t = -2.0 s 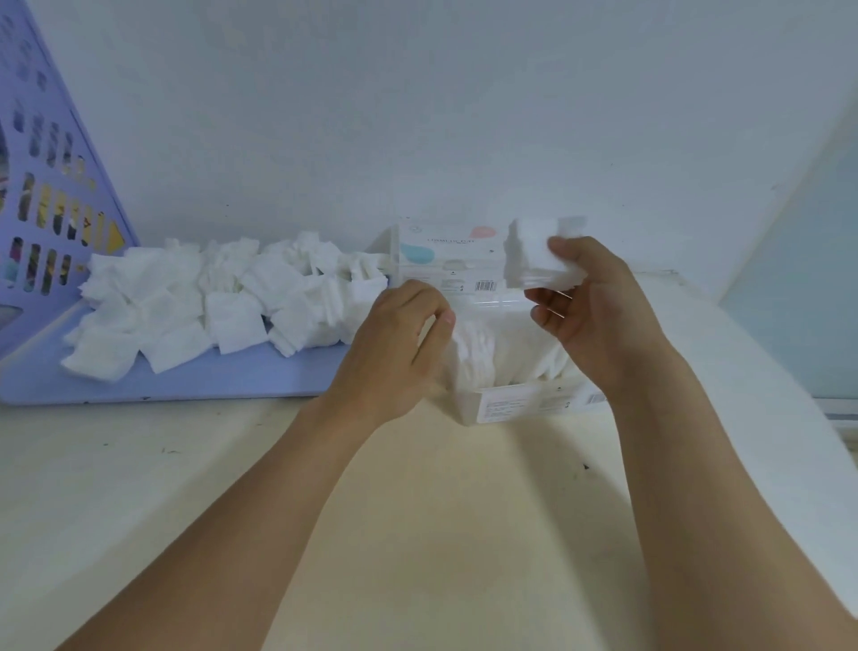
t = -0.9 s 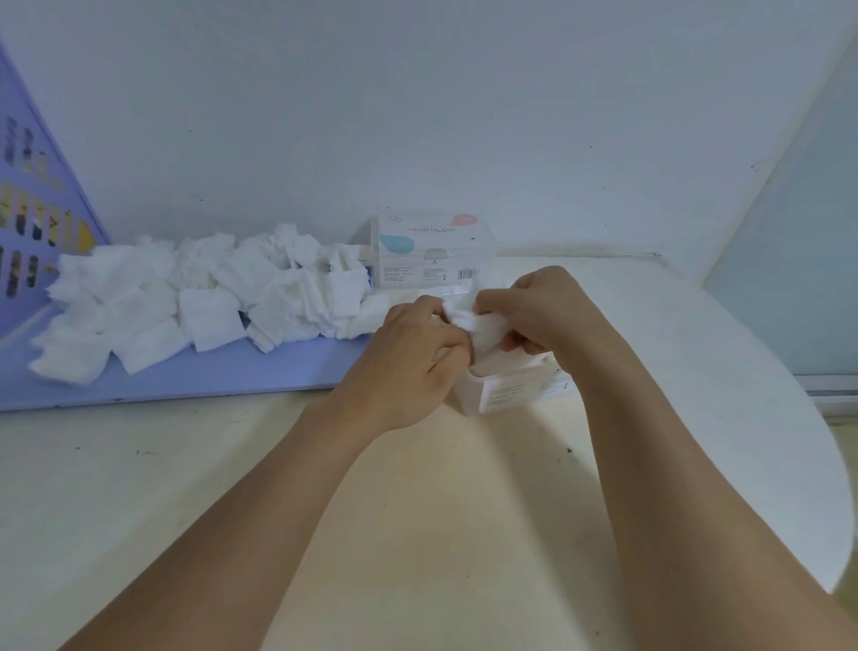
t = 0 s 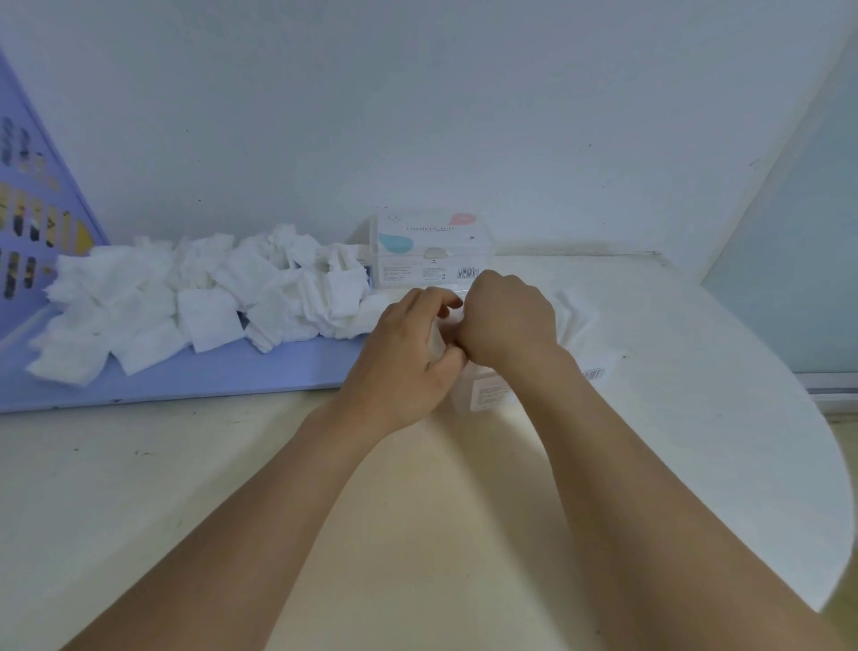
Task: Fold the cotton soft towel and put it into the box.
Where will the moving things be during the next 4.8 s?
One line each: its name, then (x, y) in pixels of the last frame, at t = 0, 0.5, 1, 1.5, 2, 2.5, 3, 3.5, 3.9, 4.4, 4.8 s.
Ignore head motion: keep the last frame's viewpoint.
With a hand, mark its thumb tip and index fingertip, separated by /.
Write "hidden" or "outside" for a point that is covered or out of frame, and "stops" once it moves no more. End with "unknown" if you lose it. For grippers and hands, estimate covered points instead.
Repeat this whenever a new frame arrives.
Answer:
stack of white cotton pads: hidden hidden hidden hidden hidden (334, 297) (351, 282) (298, 281) (331, 248) (299, 298) (191, 286)
left hand: (459, 345)/(462, 312) (479, 347)/(462, 293) (458, 334)/(469, 315) (452, 361)/(459, 271) (467, 356)/(461, 271) (272, 348)/(261, 308) (304, 347)/(295, 302) (282, 282)/(297, 280) (283, 309)/(297, 296) (282, 296)/(316, 289) (203, 292)/(199, 282)
right hand: (450, 323)/(480, 317) (502, 351)/(501, 364) (487, 337)/(478, 333) (489, 355)/(482, 283) (501, 324)/(497, 256) (315, 336)/(346, 302) (347, 295)/(376, 283) (316, 286)/(321, 271) (350, 252)/(348, 268) (320, 296)/(321, 315) (329, 290)/(359, 285)

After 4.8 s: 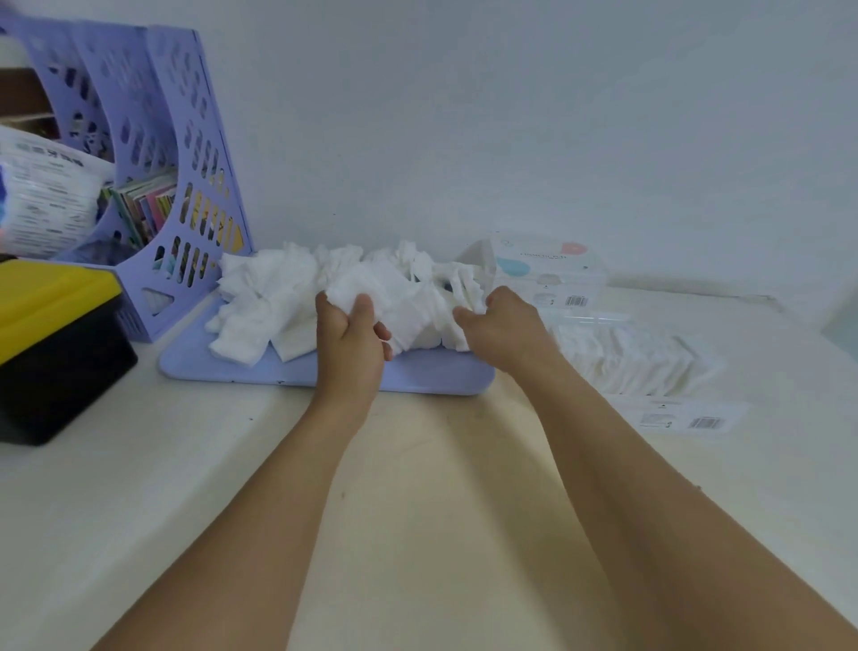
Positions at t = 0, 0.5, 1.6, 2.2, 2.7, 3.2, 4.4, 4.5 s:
stack of white cotton pads: (359, 291) (386, 301) (480, 314) (472, 322) (476, 320) (482, 316) (480, 330) (481, 329)
left hand: (362, 297)/(364, 288) (390, 312)/(387, 301) (450, 318)/(470, 313) (456, 331)/(484, 326) (472, 346)/(493, 328) (464, 354)/(488, 332) (470, 334)/(492, 337) (469, 334)/(490, 331)
right hand: (463, 306)/(483, 303) (425, 306)/(469, 306) (504, 311)/(491, 314) (492, 319)/(492, 323) (494, 319)/(505, 325) (497, 319)/(505, 339) (479, 340)/(489, 350) (495, 336)/(507, 349)

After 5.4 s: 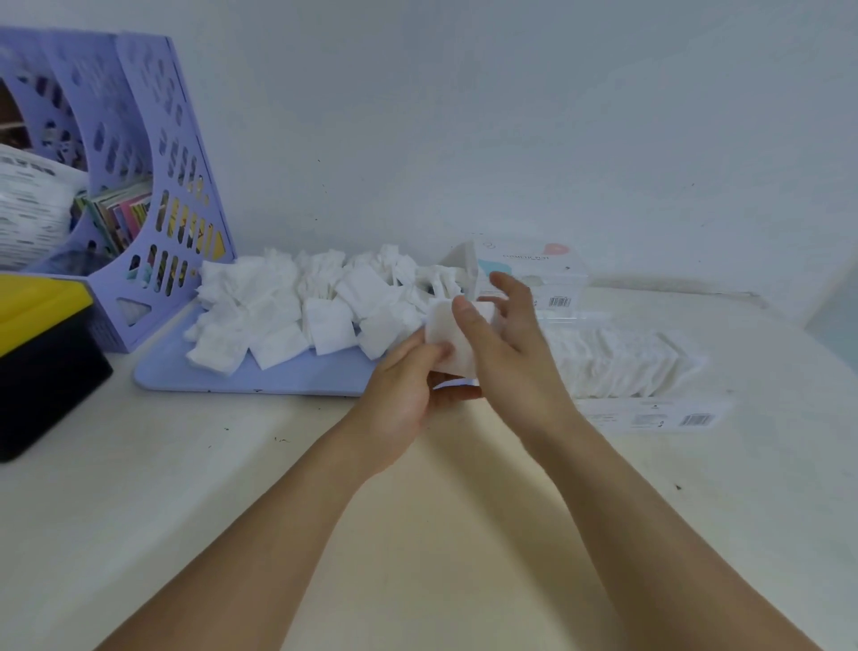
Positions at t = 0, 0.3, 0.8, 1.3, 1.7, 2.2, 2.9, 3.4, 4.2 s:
stack of white cotton pads: (454, 336) (463, 332) (673, 346) (682, 376) hidden hidden hidden hidden hidden
stack of white cotton pads: hidden hidden (389, 329) (389, 329) (389, 329) (389, 329) (389, 329) (397, 332) (425, 352)
left hand: (442, 346)/(475, 321) (459, 328)/(485, 309) (645, 334)/(636, 296) (676, 385)/(657, 347) (664, 387)/(660, 394) (651, 385)/(652, 366) (384, 366)/(374, 329) (398, 365)/(383, 325) (389, 351)/(400, 346)
right hand: (459, 298)/(488, 269) (461, 300)/(473, 268) (680, 333)/(687, 332) (689, 388)/(718, 384) (710, 377)/(726, 352) (674, 375)/(724, 338) (382, 316)/(414, 337) (390, 316)/(411, 327) (442, 334)/(443, 331)

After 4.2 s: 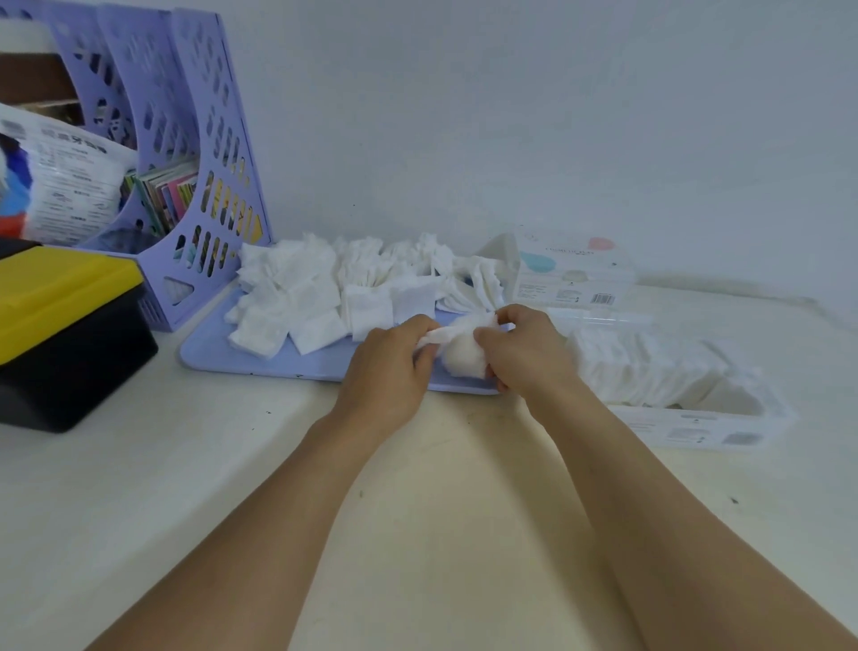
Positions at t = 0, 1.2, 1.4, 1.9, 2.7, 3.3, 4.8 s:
stack of white cotton pads: (464, 345) (489, 329) (492, 330) (497, 332) (503, 341) (507, 336) (487, 337)
left hand: (429, 342)/(441, 337) (468, 330)/(495, 325) (472, 331)/(497, 327) (479, 338)/(504, 333) (491, 347)/(522, 336) (500, 356)/(518, 334) (484, 355)/(490, 323)
right hand: (484, 327)/(485, 325) (520, 309)/(514, 292) (513, 320)/(514, 297) (534, 309)/(534, 293) (520, 312)/(516, 292) (540, 299)/(536, 304) (487, 343)/(506, 334)

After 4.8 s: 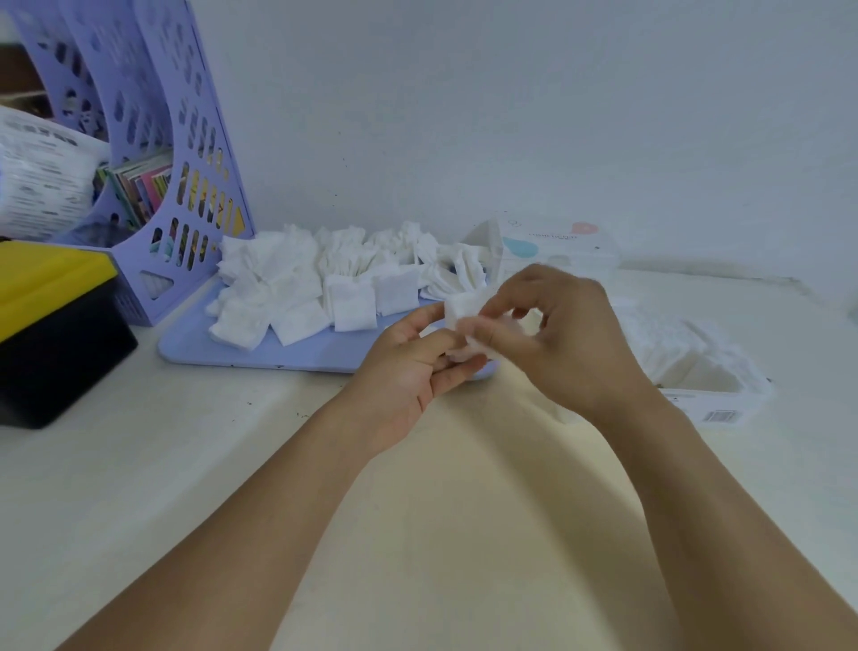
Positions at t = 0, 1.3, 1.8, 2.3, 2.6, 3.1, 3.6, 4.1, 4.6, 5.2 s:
stack of white cotton pads: (466, 322) (456, 323) (457, 320) (471, 321) (458, 320) (453, 324) (460, 354) (461, 320) (463, 333) (466, 324)
left hand: (463, 340)/(469, 307) (463, 336)/(458, 305) (450, 321)/(467, 308) (461, 328)/(462, 312) (465, 331)/(467, 310) (451, 316)/(466, 308) (469, 329)/(507, 324) (454, 341)/(497, 324) (470, 305)/(490, 314) (465, 302)/(487, 302)
right hand: (463, 326)/(482, 317) (482, 308)/(482, 334) (469, 314)/(473, 344) (515, 280)/(505, 309) (483, 311)/(489, 336) (483, 307)/(468, 286) (453, 312)/(446, 273) (429, 379)/(453, 258) (435, 381)/(443, 295) (438, 371)/(456, 290)

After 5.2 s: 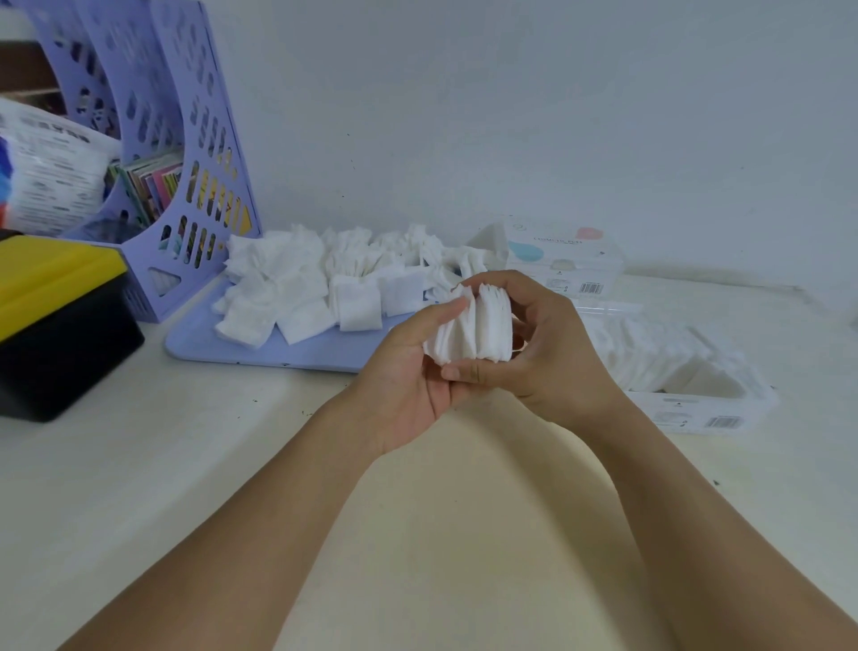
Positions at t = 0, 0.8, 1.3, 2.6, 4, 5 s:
stack of white cotton pads: (473, 326) (471, 332) (462, 341) (466, 352) (473, 343) (674, 358)
left hand: (473, 304)/(494, 304) (461, 323)/(498, 315) (435, 292)/(490, 315) (455, 336)/(500, 328) (516, 365)/(521, 344) (669, 385)/(644, 347)
right hand: (445, 372)/(464, 292) (455, 364)/(459, 294) (442, 389)/(444, 306) (486, 361)/(459, 332) (494, 351)/(459, 286) (689, 342)/(722, 341)

